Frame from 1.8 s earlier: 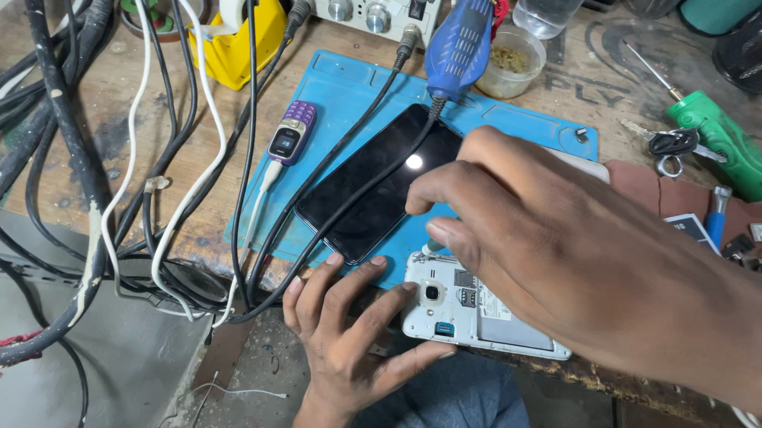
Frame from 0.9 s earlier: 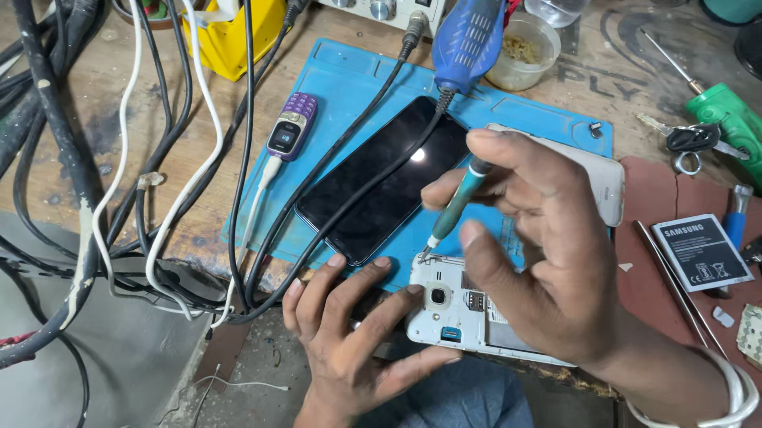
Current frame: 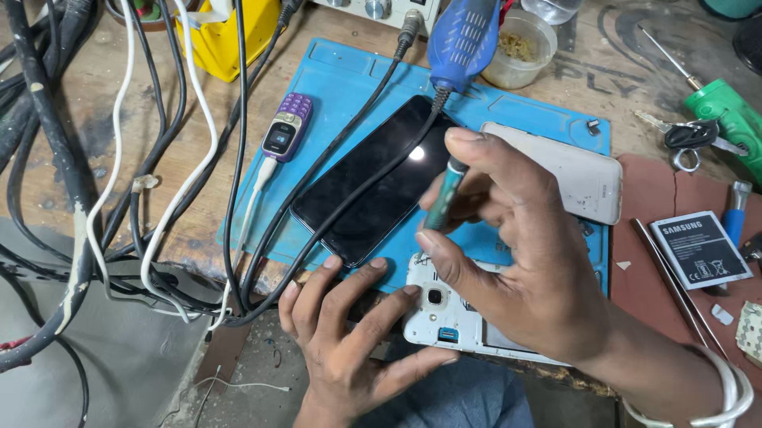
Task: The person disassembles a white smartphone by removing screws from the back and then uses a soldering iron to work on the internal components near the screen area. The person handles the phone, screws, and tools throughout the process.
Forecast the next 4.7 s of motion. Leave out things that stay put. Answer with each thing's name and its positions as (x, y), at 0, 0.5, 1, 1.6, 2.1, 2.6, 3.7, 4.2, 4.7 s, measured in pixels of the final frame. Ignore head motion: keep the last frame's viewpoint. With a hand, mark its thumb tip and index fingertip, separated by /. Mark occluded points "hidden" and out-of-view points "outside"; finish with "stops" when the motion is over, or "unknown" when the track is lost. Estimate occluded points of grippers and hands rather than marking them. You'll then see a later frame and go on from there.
teal precision screwdriver: (444, 200) (457, 196) (489, 230) (523, 215) (644, 228) (404, 278) (581, 266) (639, 288) (597, 301)
white smartphone with open back: (476, 314) (477, 314) (491, 310) (492, 309) (490, 309) (488, 328) (492, 309) stops
right hand: (425, 252)/(469, 150) (448, 253)/(505, 136) (488, 282)/(475, 140) (522, 245)/(506, 151) (615, 258)/(621, 218) (436, 282)/(434, 253) (575, 296)/(574, 253) (633, 297)/(625, 275) (560, 307)/(558, 269)

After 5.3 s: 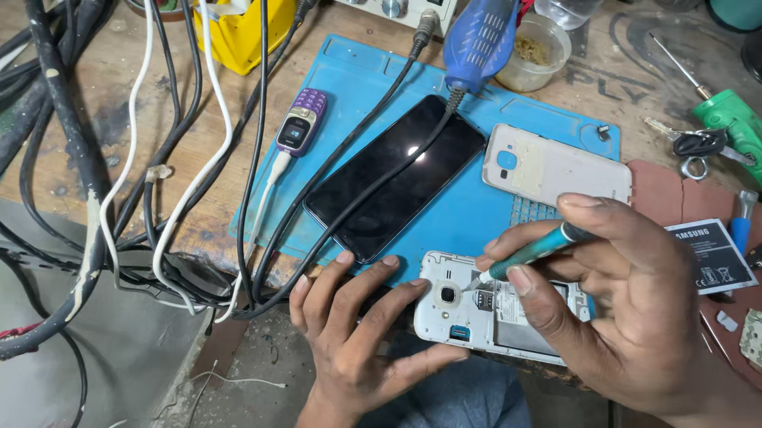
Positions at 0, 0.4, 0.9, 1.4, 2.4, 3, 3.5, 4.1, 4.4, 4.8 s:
teal precision screwdriver: (530, 252) (530, 271) (518, 277) (506, 284) (527, 269) (532, 237) (490, 277) (462, 280) (463, 272) (587, 252)
white smartphone with open back: (500, 307) (501, 308) (464, 305) (502, 311) (498, 310) (498, 309) (476, 313) (458, 313) (451, 311) (505, 311)
right hand: (528, 283)/(562, 196) (518, 266)/(559, 259) (512, 349)/(510, 299) (512, 336)/(479, 249) (507, 316)/(506, 225) (500, 278)/(557, 165) (485, 318)/(470, 196) (476, 307)/(431, 203) (467, 303)/(433, 195) (550, 290)/(566, 161)

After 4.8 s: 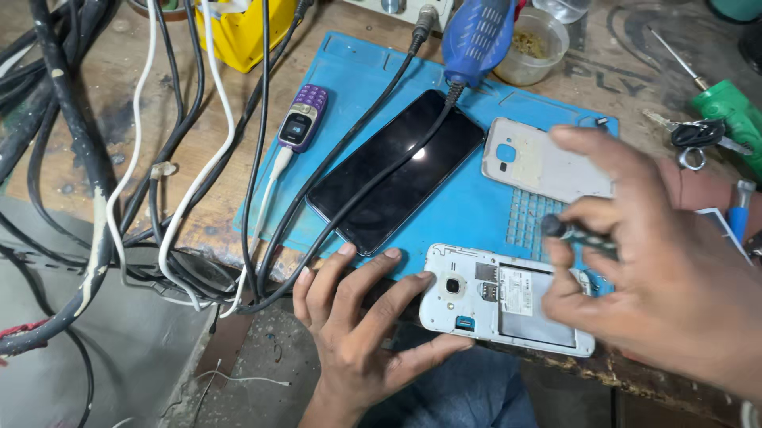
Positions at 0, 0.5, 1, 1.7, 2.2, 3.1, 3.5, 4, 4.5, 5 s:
teal precision screwdriver: (589, 239) (676, 269) (670, 269) (524, 277) (526, 290) (512, 276) (501, 287) (523, 282) (476, 295) (485, 284)
white smartphone with open back: (507, 300) (512, 302) (511, 302) (505, 302) (496, 295) (507, 293) (496, 299) (494, 303) (464, 291) (500, 301)
right hand: (552, 278)/(568, 148) (631, 276)/(653, 188) (637, 275)/(658, 212) (553, 293)/(574, 212) (503, 309)/(539, 241) (465, 289)/(513, 217) (497, 314)/(494, 257) (505, 292)/(559, 286) (483, 338)/(496, 292) (511, 352)/(471, 275)

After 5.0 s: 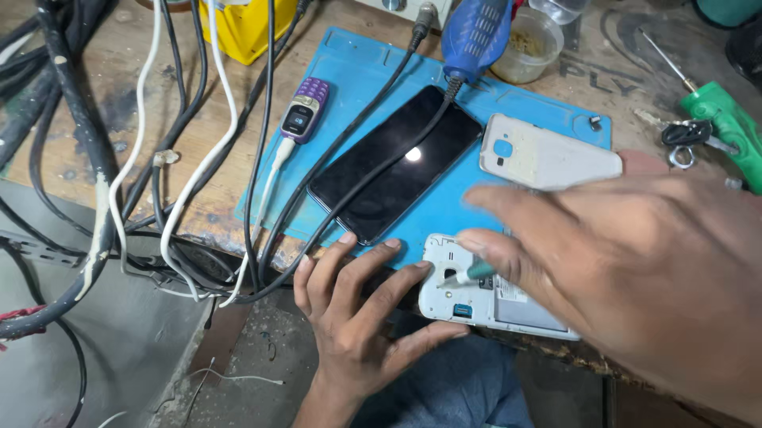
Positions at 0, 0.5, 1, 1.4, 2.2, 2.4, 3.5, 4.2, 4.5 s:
teal precision screwdriver: (482, 271) (500, 281) (500, 262) (496, 255) (488, 258) (481, 260) (421, 282) (477, 276) (635, 277)
white smartphone with open back: (495, 291) (486, 296) (493, 288) (484, 288) (502, 284) (501, 284) (500, 252) (474, 284) (504, 285)
left hand: (462, 329)/(421, 271) (465, 330)/(421, 270) (466, 333)/(423, 270) (466, 332)/(422, 270) (465, 332)/(421, 269) (461, 329)/(422, 272) (458, 329)/(405, 287) (462, 330)/(418, 271) (465, 332)/(420, 274)
right hand: (506, 337)/(469, 262) (491, 299)/(470, 243) (515, 278)/(564, 210) (484, 276)/(546, 208) (481, 285)/(531, 218) (458, 287)/(529, 213) (443, 324)/(425, 222) (488, 300)/(491, 184) (608, 295)/(669, 186)

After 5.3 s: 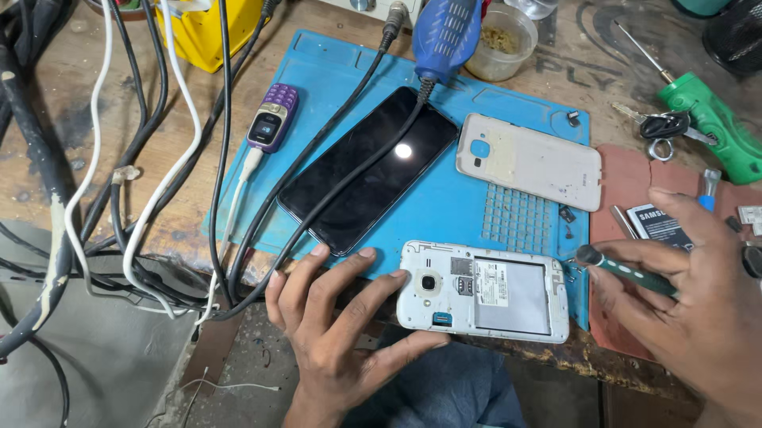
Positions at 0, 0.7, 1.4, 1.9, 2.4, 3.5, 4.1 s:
teal precision screwdriver: (633, 275) (631, 266) (508, 312) (502, 314) (478, 315) (450, 293) (449, 288)
white smartphone with open back: (483, 291) (484, 293) (481, 277) (479, 274) (476, 273) (484, 290) (485, 292)
right hand: (608, 278)/(662, 202) (605, 274)/(621, 260) (581, 287)/(494, 300) (559, 283)/(483, 306) (480, 339)/(492, 278) (454, 313)/(497, 259) (434, 319)/(489, 249)

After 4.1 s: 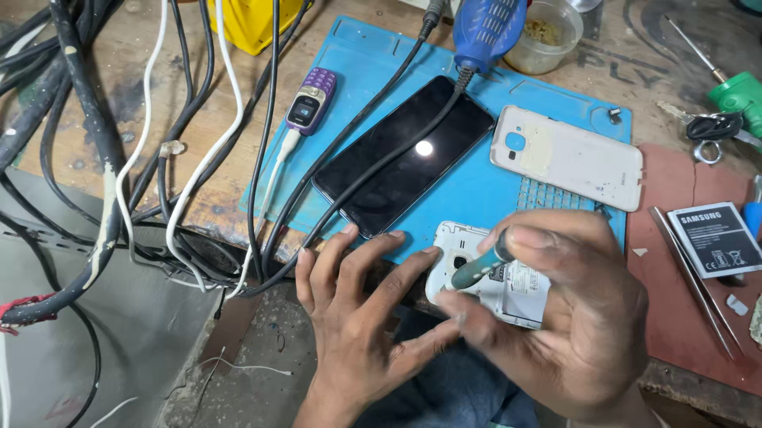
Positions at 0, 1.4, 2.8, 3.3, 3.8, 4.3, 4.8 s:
teal precision screwdriver: (480, 267) (504, 264) (443, 308) (696, 255) (734, 227) (721, 210) (721, 210)
white smartphone with open back: (512, 279) (512, 281) (521, 265) (519, 282) (518, 281) (519, 283) (530, 285)
right hand: (462, 299)/(526, 228) (475, 295)/(539, 219) (464, 329)/(468, 252) (636, 273)/(727, 203) (707, 250)/(736, 210) (579, 352)/(629, 251) (562, 345)/(680, 237)

